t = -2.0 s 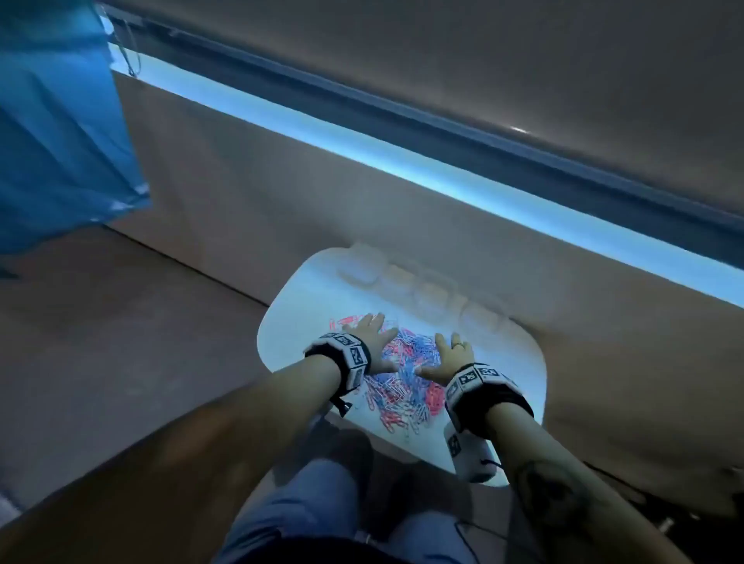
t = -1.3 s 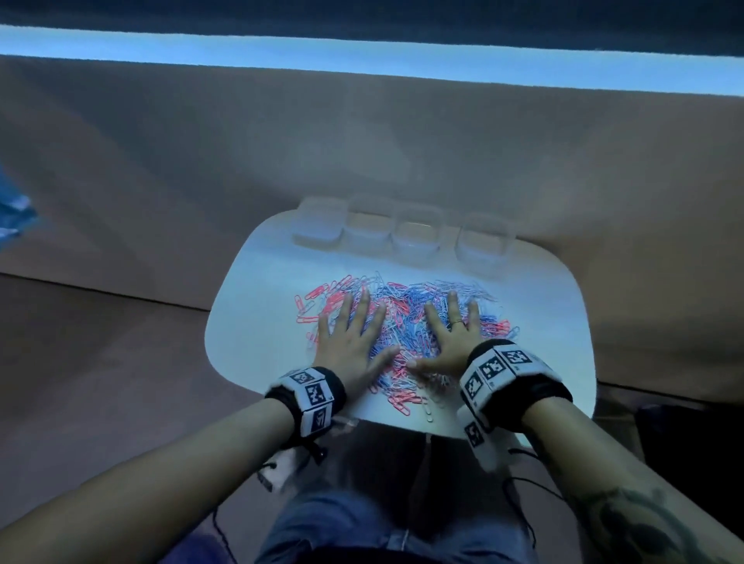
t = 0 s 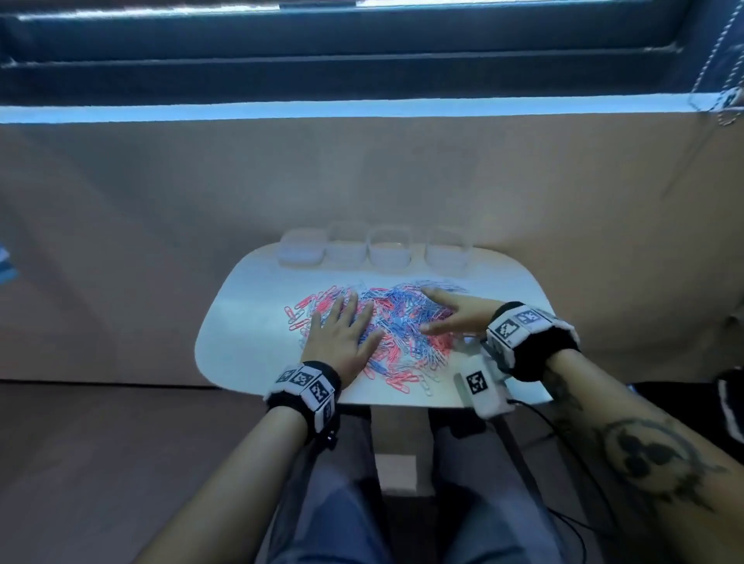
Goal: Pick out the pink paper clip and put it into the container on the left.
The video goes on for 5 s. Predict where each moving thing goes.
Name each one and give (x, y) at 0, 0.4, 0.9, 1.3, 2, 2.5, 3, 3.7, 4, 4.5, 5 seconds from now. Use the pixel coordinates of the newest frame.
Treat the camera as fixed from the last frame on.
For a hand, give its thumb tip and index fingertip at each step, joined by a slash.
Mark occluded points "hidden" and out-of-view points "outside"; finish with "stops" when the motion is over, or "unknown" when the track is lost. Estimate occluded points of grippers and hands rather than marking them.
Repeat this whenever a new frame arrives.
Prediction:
bunch of pink paper clips: hidden hidden hidden hidden (384, 329) (372, 348) (392, 351) (383, 357) (388, 357) (394, 348) (395, 340)
left hand: (380, 332)/(371, 300) (380, 333)/(373, 303) (390, 313)/(379, 301) (371, 308)/(381, 299) (361, 302)/(393, 287) (357, 320)/(385, 307) (372, 323)/(406, 306) (369, 326)/(398, 312) (371, 326)/(404, 314) (377, 323)/(407, 308) (370, 316)/(403, 301)
right hand: (419, 333)/(421, 289) (456, 326)/(450, 313) (428, 338)/(441, 331) (434, 338)/(448, 326) (439, 280)/(440, 276) (449, 323)/(443, 324) (390, 329)/(391, 329) (473, 313)/(472, 307) (474, 318)/(477, 312) (457, 297)/(464, 294) (466, 298)/(468, 295)

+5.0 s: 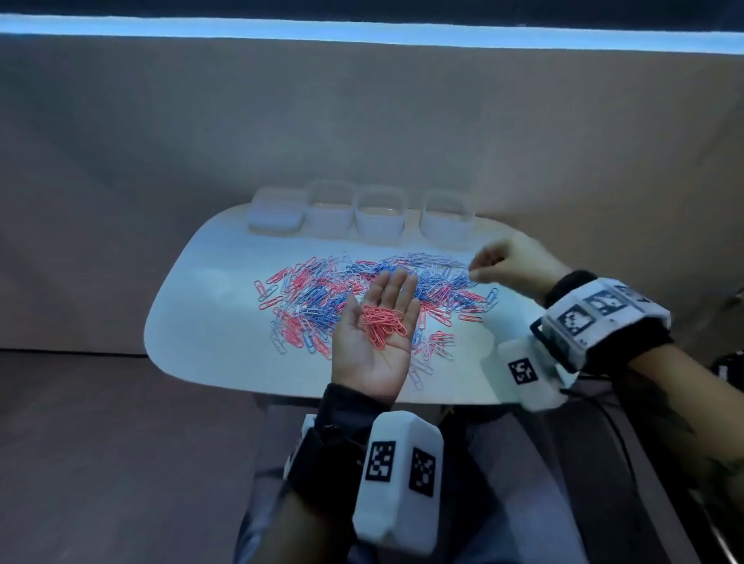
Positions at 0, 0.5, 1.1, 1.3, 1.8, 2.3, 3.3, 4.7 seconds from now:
bunch of pink paper clips: (382, 323) (386, 320) (382, 329) (382, 331) (399, 333) (393, 331) (384, 330) (372, 327)
left hand: (354, 293)/(394, 277) (343, 290)/(397, 272) (345, 296)/(398, 280) (342, 300)/(394, 283) (369, 308)/(416, 290) (362, 303)/(408, 288) (357, 302)/(407, 288) (381, 294)/(379, 301)
right hand: (468, 274)/(469, 270) (471, 300)/(478, 301) (466, 299)/(478, 292) (460, 288)/(476, 285) (480, 287)/(486, 286) (444, 281)/(456, 280) (482, 304)/(486, 315) (454, 238)/(463, 215)

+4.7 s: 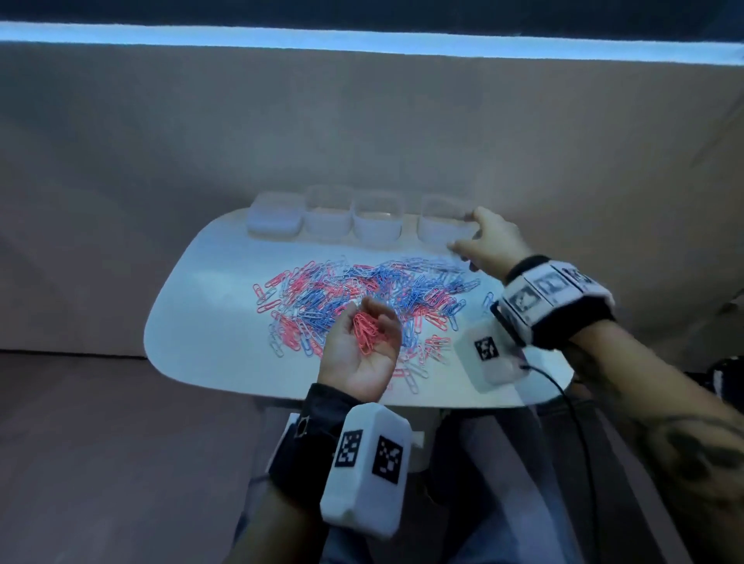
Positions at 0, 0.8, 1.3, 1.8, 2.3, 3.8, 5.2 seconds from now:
clear plastic container: (446, 221) (432, 296) (409, 291) (206, 282) (200, 274) stops
bunch of pink paper clips: (367, 330) (393, 315) (411, 305) (206, 283) (203, 275) stops
left hand: (376, 298)/(374, 304) (470, 221)/(465, 252) (394, 288)/(378, 272) (176, 284)/(173, 291) (230, 293)/(213, 301) (288, 283)/(290, 284) (311, 263)/(321, 250)
right hand: (449, 242)/(458, 220) (447, 312)/(442, 316) (426, 317)/(423, 321) (397, 332)/(402, 278) (303, 268)/(286, 251) (319, 268)/(320, 267) (321, 286)/(324, 286)

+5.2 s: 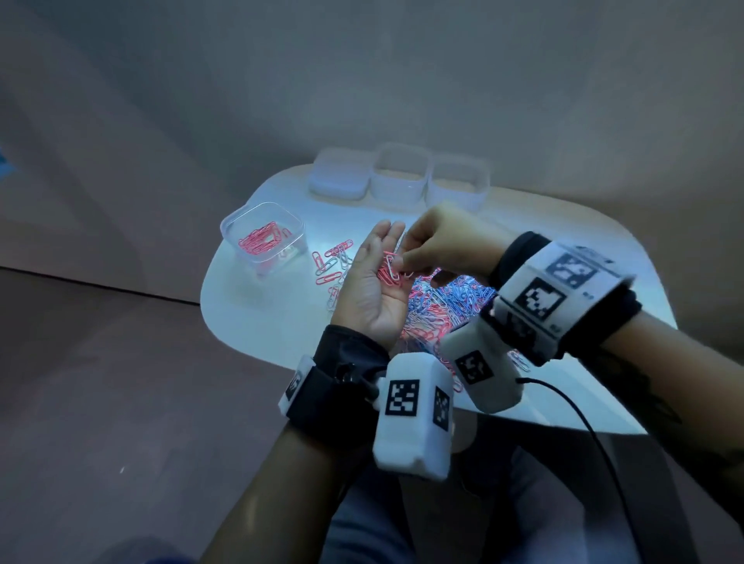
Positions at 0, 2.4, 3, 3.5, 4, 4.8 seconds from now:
bunch of pink paper clips: (389, 270) hidden (341, 254) (347, 267) (352, 278) (290, 321)
left hand: (383, 237)/(393, 221) (331, 291)/(329, 289) (353, 237)/(345, 242) (433, 245)/(429, 259) (341, 245)/(361, 250) (295, 308)/(304, 276)
right hand: (393, 264)/(396, 266) (353, 254)/(353, 245) (389, 220)/(405, 224) (445, 200)/(458, 207) (350, 251)/(358, 253) (327, 234)/(325, 226)

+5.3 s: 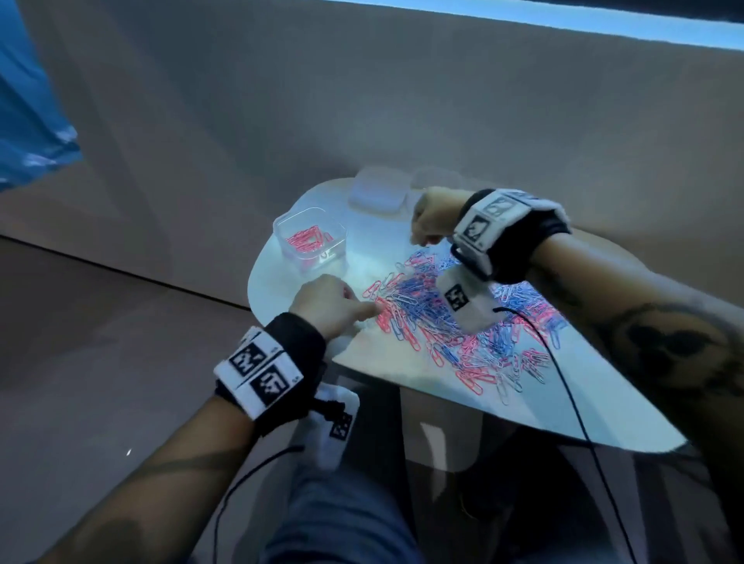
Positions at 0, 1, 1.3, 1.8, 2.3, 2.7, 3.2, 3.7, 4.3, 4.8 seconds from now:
bunch of pink paper clips: (356, 294) (383, 266) (414, 272) (405, 290) (381, 288) (363, 286) (340, 284) (375, 304) (309, 312) hidden
left hand: (385, 302)/(355, 321) (422, 274)/(416, 278) (451, 282)/(443, 287) (420, 261)/(429, 266) (361, 278)/(365, 290) (381, 315)/(374, 316) (373, 274)/(361, 289) (368, 268)/(393, 272) (314, 280)/(315, 294) (361, 287)/(357, 284)
right hand: (413, 237)/(416, 238) (453, 260)/(454, 250) (448, 267)/(457, 273) (408, 266)/(422, 256) (422, 276)/(412, 264) (390, 302)/(377, 298) (390, 292)/(393, 291) (379, 271)/(385, 267) (395, 308)/(395, 298) (411, 280)/(407, 280)

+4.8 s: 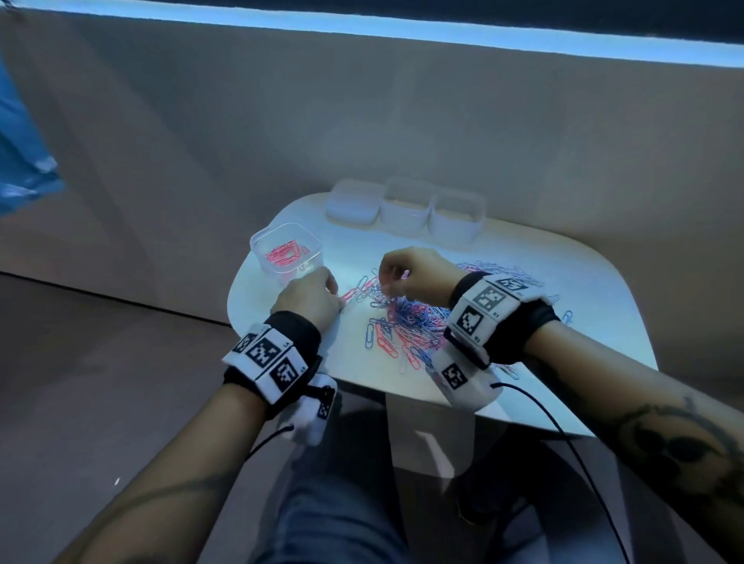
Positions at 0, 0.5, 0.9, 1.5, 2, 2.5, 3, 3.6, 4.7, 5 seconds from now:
bunch of pink paper clips: hidden hidden hidden (379, 312) (320, 318) (322, 312) (342, 300) hidden (384, 288) (380, 285)
left hand: (338, 297)/(335, 294) (333, 285)/(323, 287) (367, 289)/(353, 289) (396, 275)/(417, 276) (341, 263)/(329, 295) (342, 266)/(344, 277) (360, 264)/(356, 285) (368, 266)/(361, 290) (371, 261)/(396, 253) (364, 256)/(389, 245)
right hand: (386, 287)/(381, 288) (376, 259)/(374, 262) (369, 270)/(374, 274) (375, 276)/(366, 279) (393, 256)/(381, 250) (380, 255)/(379, 251) (400, 264)/(389, 254) (391, 264)/(384, 261) (389, 274)/(385, 260) (375, 265)/(391, 257)

